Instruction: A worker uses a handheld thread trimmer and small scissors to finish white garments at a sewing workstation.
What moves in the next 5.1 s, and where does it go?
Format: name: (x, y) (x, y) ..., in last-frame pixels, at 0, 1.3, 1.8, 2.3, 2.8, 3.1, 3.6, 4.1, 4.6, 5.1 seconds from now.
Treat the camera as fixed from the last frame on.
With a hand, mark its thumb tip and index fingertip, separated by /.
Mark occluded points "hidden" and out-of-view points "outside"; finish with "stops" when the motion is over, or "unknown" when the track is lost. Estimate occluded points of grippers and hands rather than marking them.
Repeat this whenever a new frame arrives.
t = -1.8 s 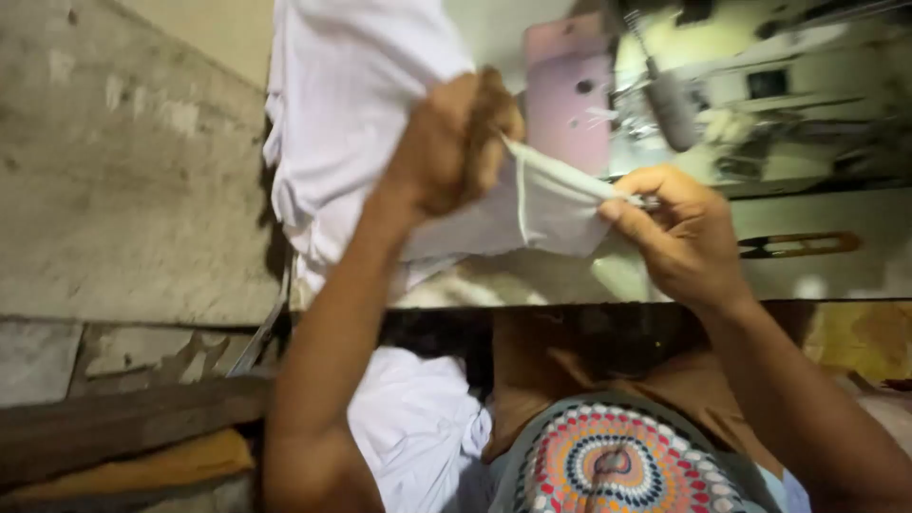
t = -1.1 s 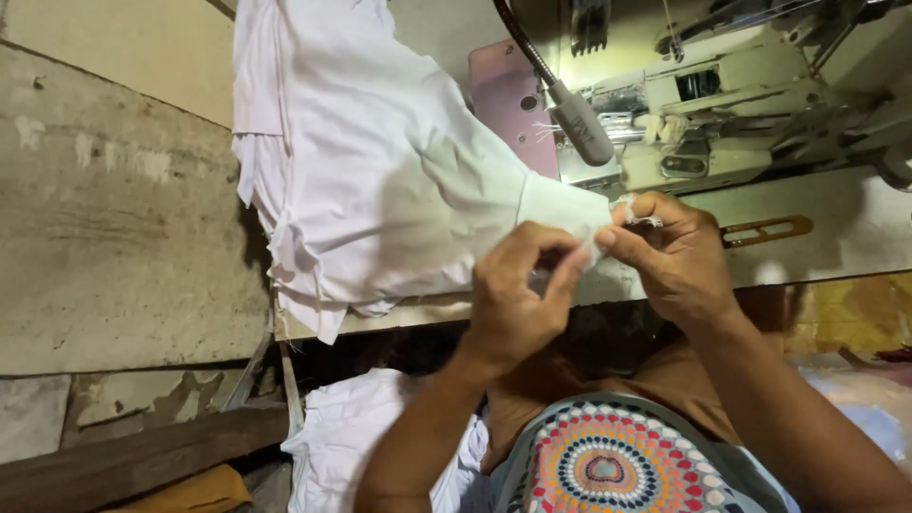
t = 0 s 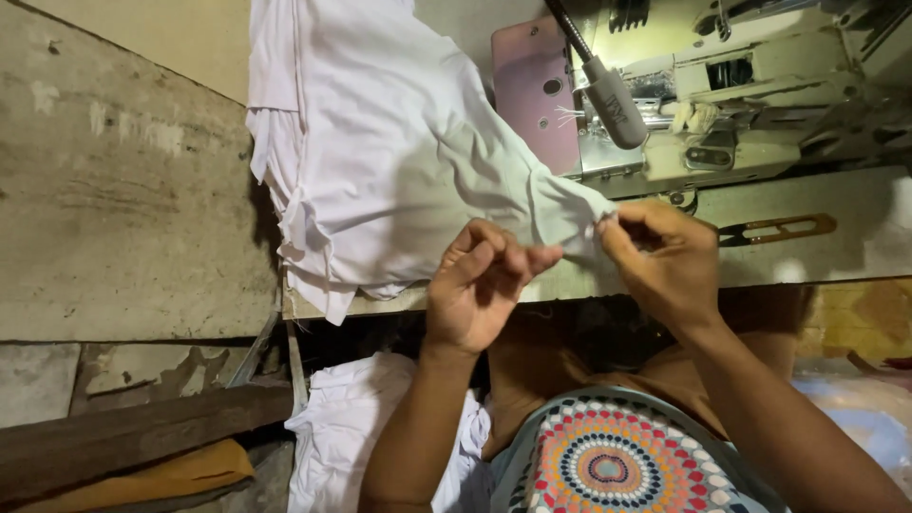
white garment: (428, 171) (388, 164) (382, 170) (379, 176) (380, 181) (379, 176) (407, 148) (410, 126) (408, 115) (407, 116)
left hand: (495, 242)/(502, 248) (452, 246)/(460, 245) (452, 241)/(459, 240) (486, 267)/(488, 252) (472, 249)/(481, 244) (476, 217)/(474, 221) (548, 124)/(545, 126) (569, 89)/(566, 87) (562, 74)/(564, 66) (554, 79)/(564, 47)
right hand: (603, 223)/(599, 216) (524, 274)/(520, 262) (540, 273)/(536, 265) (560, 214)/(551, 222) (540, 240)/(538, 226) (539, 212)/(533, 205) (612, 182)/(605, 171) (612, 167)/(605, 168) (610, 172)/(643, 209) (600, 184)/(620, 184)

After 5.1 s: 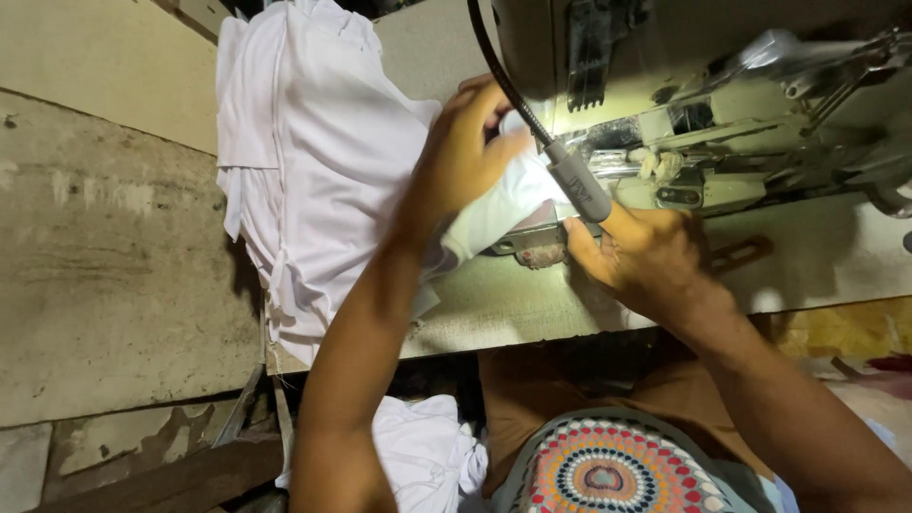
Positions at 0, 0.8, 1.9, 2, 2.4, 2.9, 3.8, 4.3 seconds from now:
white garment: (378, 178) (361, 186) (368, 188) (366, 189) (364, 183) (369, 182) (361, 165) (355, 167)
left hand: (522, 132)/(528, 100) (457, 227)/(466, 207) (506, 181)/(482, 191) (498, 184)/(484, 190) (519, 182)/(525, 182) (508, 176)/(521, 182) (490, 183)/(486, 186) (489, 193)/(483, 195)
right hand: (576, 231)/(596, 231) (543, 242)/(542, 248) (563, 192)/(598, 226) (581, 199)/(602, 235) (589, 198)/(601, 231) (592, 197)/(611, 235) (552, 215)/(553, 180) (567, 214)/(563, 185)

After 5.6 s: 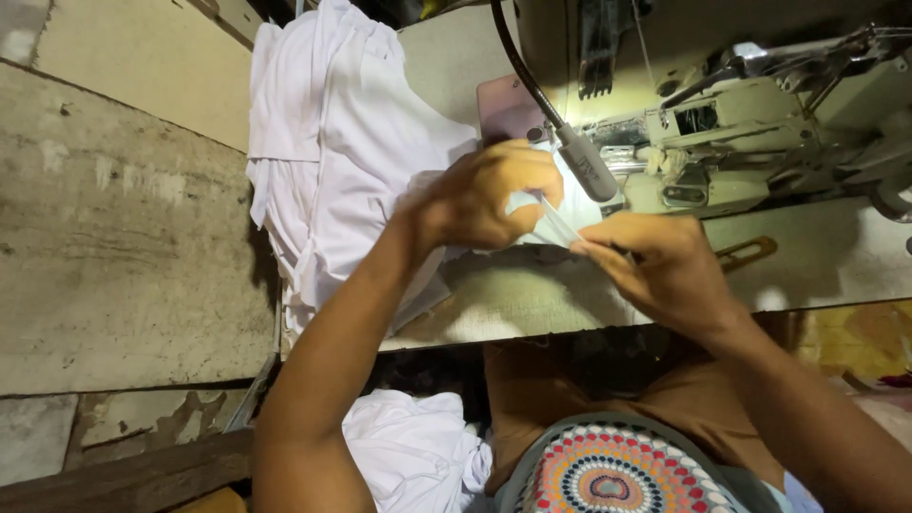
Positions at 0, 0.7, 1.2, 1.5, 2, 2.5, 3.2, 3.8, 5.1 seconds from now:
left hand: (537, 208)/(540, 205) (558, 189)/(562, 183) (532, 190)/(559, 193) (548, 176)/(548, 199) (534, 198)/(538, 176) (540, 195)/(530, 191) (531, 195)/(528, 179) (497, 192)/(507, 186) (541, 179)/(528, 186)
right hand: (583, 242)/(574, 243) (571, 239)/(563, 237) (590, 248)/(580, 248) (600, 242)/(591, 248) (587, 214)/(593, 225) (578, 221)/(573, 222) (578, 211)/(578, 212) (562, 250)/(548, 238) (583, 196)/(583, 206)

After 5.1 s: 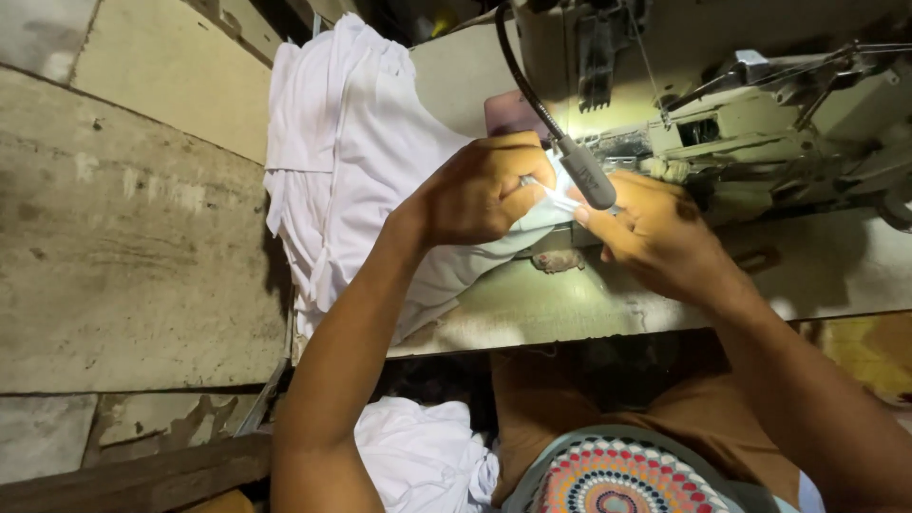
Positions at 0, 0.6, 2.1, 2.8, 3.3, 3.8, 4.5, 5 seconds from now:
white garment: (399, 171) (402, 175) (414, 180) (406, 190) (398, 190) stops
orange-handled thread snips: (755, 262) (755, 262) (712, 276) (698, 237) (608, 232) (585, 218) (583, 222) (611, 218)
left hand: (543, 188)/(530, 195) (540, 236)/(526, 231) (504, 219)/(526, 215) (527, 201)/(521, 217) (524, 213)/(523, 218) (535, 213)/(527, 214) (535, 211)/(530, 214) (538, 215)/(526, 221)
right hand: (584, 204)/(584, 214) (586, 247)/(577, 248) (695, 285)/(691, 258) (694, 251)/(688, 243) (584, 229)/(605, 219) (574, 220)/(602, 243) (571, 226)/(573, 229) (591, 221)/(600, 222)

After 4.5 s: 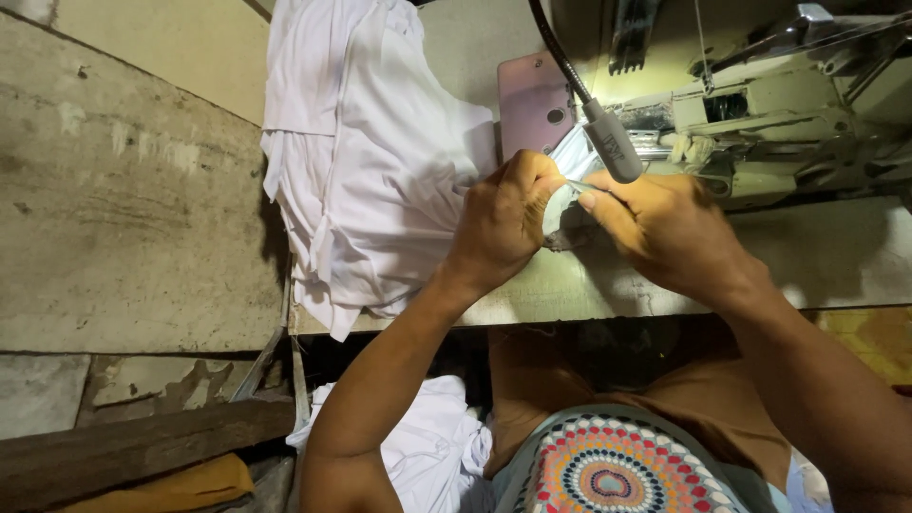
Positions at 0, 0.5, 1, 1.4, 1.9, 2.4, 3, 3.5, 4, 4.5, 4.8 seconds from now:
orange-handled thread snips: (606, 194) (634, 191) (618, 212) (650, 198) (644, 195) (629, 225) (636, 249) (660, 250) (655, 215) (649, 217) (642, 224)
left hand: (552, 180)/(547, 184) (556, 185)/(542, 191) (551, 190)/(534, 202) (533, 208)/(535, 213) (522, 297)/(502, 298) (483, 186)/(478, 194) (606, 205)/(595, 185) (579, 200)/(602, 187) (570, 204)/(571, 199) (564, 183)/(573, 188) (554, 198)/(570, 202)
right hand: (589, 199)/(590, 202) (610, 195)/(618, 197) (591, 210)/(593, 197) (607, 201)/(607, 193) (601, 191)/(599, 178) (586, 219)/(586, 220) (600, 225)/(593, 232) (619, 235)/(614, 243) (612, 201)/(613, 208) (624, 190)/(607, 190) (647, 201)/(621, 191)

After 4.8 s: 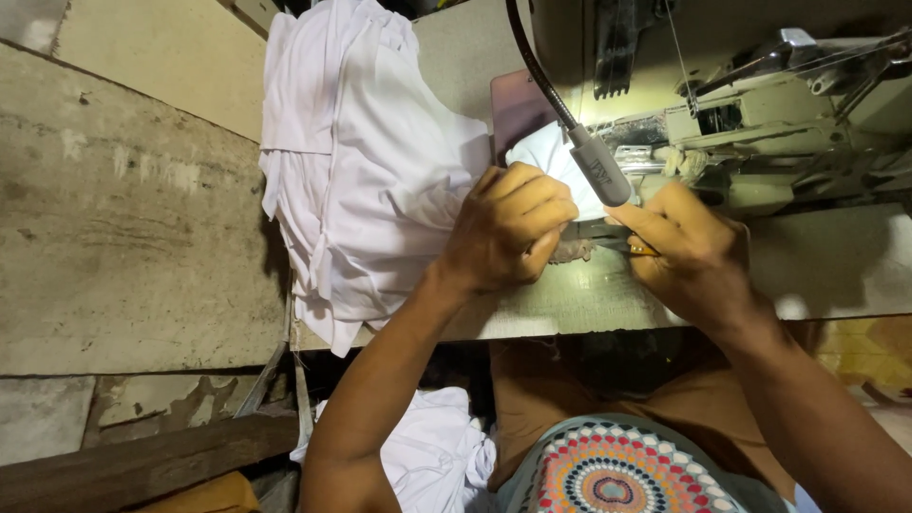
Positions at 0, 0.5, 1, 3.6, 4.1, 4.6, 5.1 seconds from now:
white garment: (406, 171) (407, 171) (402, 172) (389, 181) (389, 184) (385, 182) (428, 198)
orange-handled thread snips: (631, 248) (634, 252) (629, 243) hidden (619, 224) (602, 218) (651, 222)
left hand: (545, 219)/(561, 223) (544, 207)/(559, 209) (533, 187)/(554, 187) (490, 184)/(500, 187) (494, 204)/(496, 212) (499, 223)/(500, 224) (542, 225)/(547, 229)
right hand: (639, 220)/(612, 211) (641, 249)/(615, 211) (625, 248)/(640, 240) (793, 232)/(781, 181) (595, 226)/(634, 229) (575, 231)/(578, 210) (608, 226)/(610, 238)

